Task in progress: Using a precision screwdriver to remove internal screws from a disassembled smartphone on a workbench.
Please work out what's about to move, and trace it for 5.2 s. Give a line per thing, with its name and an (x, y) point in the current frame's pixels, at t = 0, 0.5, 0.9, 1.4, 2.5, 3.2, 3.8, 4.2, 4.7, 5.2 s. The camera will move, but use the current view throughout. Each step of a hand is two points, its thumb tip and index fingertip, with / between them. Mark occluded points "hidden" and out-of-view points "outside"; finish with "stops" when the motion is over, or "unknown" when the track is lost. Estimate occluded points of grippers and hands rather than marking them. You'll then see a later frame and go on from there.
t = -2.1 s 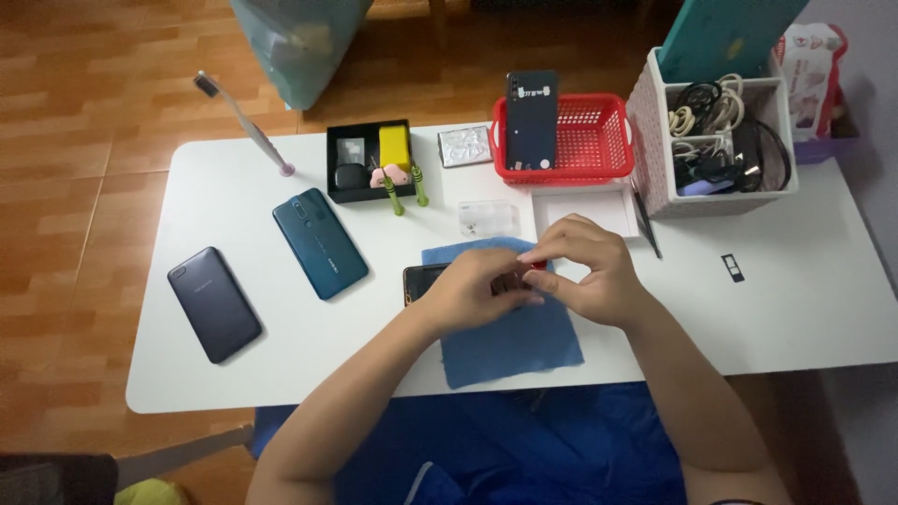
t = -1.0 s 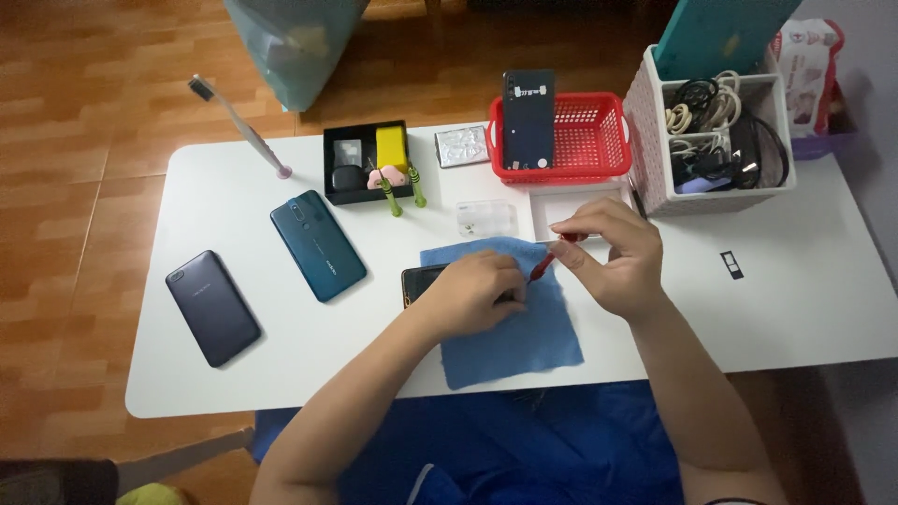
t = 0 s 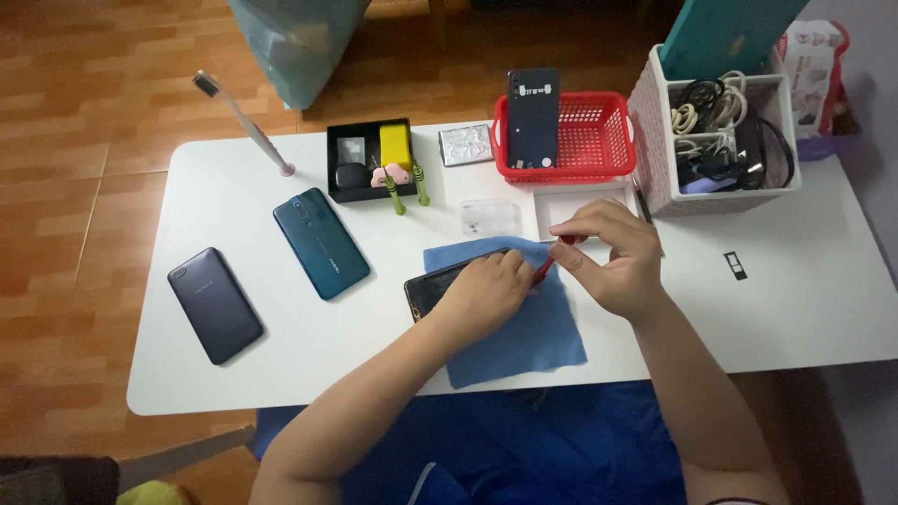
left hand: (527, 287)/(517, 280) (508, 284)/(511, 275) (509, 286)/(516, 276) (508, 283)/(512, 276) (493, 247)/(482, 247) (478, 212)/(463, 216) (497, 244)/(490, 242) stops
right hand: (548, 240)/(551, 229) (544, 243)/(549, 232) (544, 243)/(548, 231) (543, 242)/(547, 233) (539, 244)/(543, 235) (540, 244)/(543, 235) (533, 246)/(537, 234) (533, 246)/(535, 235) (528, 252)/(529, 238) (529, 253)/(524, 236)

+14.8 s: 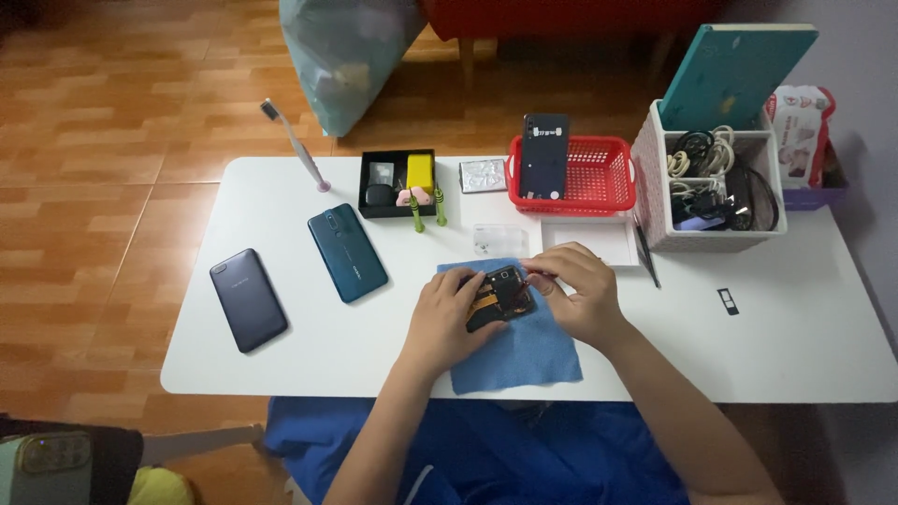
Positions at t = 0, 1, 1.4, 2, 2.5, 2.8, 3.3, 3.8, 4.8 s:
red precision screwdriver: (528, 282) (528, 283) (505, 286) hidden hidden hidden hidden hidden hidden
left hand: (499, 329)/(481, 276) (498, 328)/(481, 276) (510, 313)/(512, 276) (500, 300)/(501, 293) (494, 302)/(491, 296) (502, 314)/(519, 301) (502, 311)/(511, 306) (499, 305)/(500, 303) (506, 305)/(504, 297)
right hand: (527, 270)/(521, 265) (528, 271)/(522, 264) (508, 289)/(498, 280) (483, 291)/(477, 282) (488, 291)/(482, 279) stops

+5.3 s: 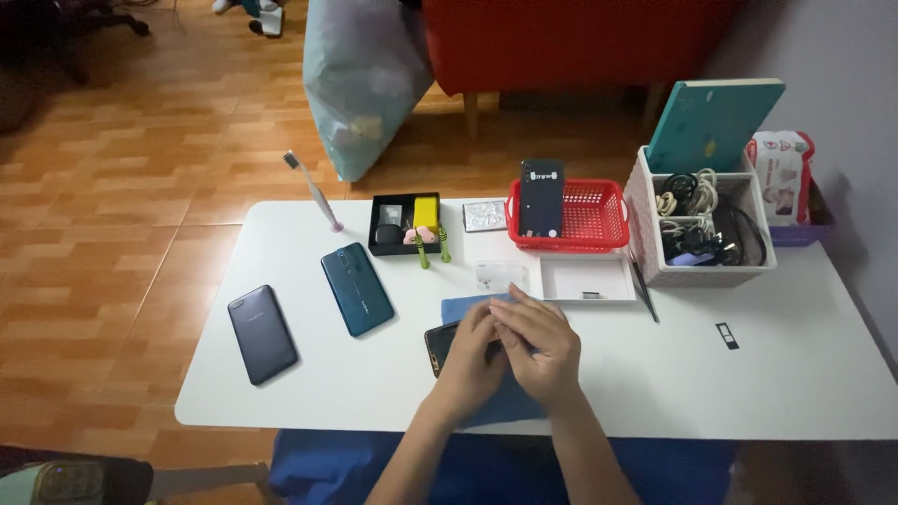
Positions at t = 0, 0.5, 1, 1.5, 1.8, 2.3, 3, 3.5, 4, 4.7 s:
red precision screwdriver: hidden hidden hidden hidden hidden hidden hidden hidden (522, 326) (542, 336)
left hand: (507, 341)/(515, 318) (513, 346)/(525, 328) (510, 344)/(523, 332) (516, 338)/(510, 331) (512, 343)/(523, 334) (514, 341)/(514, 321) (511, 347)/(519, 333) (515, 344)/(520, 328) (512, 357)/(510, 345) (506, 341)/(494, 340)
right hand: (495, 322)/(487, 311) (495, 322)/(486, 311) (493, 324)/(485, 313) (497, 328)/(491, 319) (500, 326)/(493, 316) (502, 327)/(495, 316) (502, 323)/(495, 314) (508, 322)/(500, 309) (519, 315)/(512, 302) (548, 316)/(542, 304)

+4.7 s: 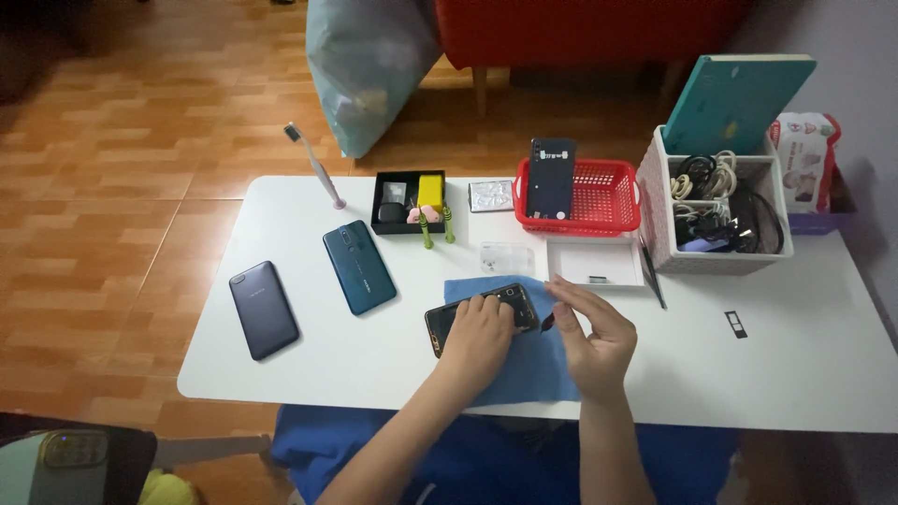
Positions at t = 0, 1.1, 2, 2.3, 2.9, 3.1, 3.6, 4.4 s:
red precision screwdriver: (549, 320) (549, 318) (524, 267) (513, 258) (511, 256) (505, 262) (490, 276) (494, 271)
left hand: (511, 324)/(498, 322) (477, 271)/(470, 270) (490, 276)/(487, 271) (486, 273)/(487, 272) (488, 273)/(488, 272) (487, 275)/(489, 273) (498, 283)/(502, 274) (503, 279)/(507, 268)
right hand: (555, 300)/(550, 287) (554, 297)/(549, 285) (517, 259)/(521, 240) (511, 227)/(513, 218) (515, 225)/(514, 215) (499, 238)/(496, 229) (483, 263)/(481, 255) (490, 257)/(486, 247)

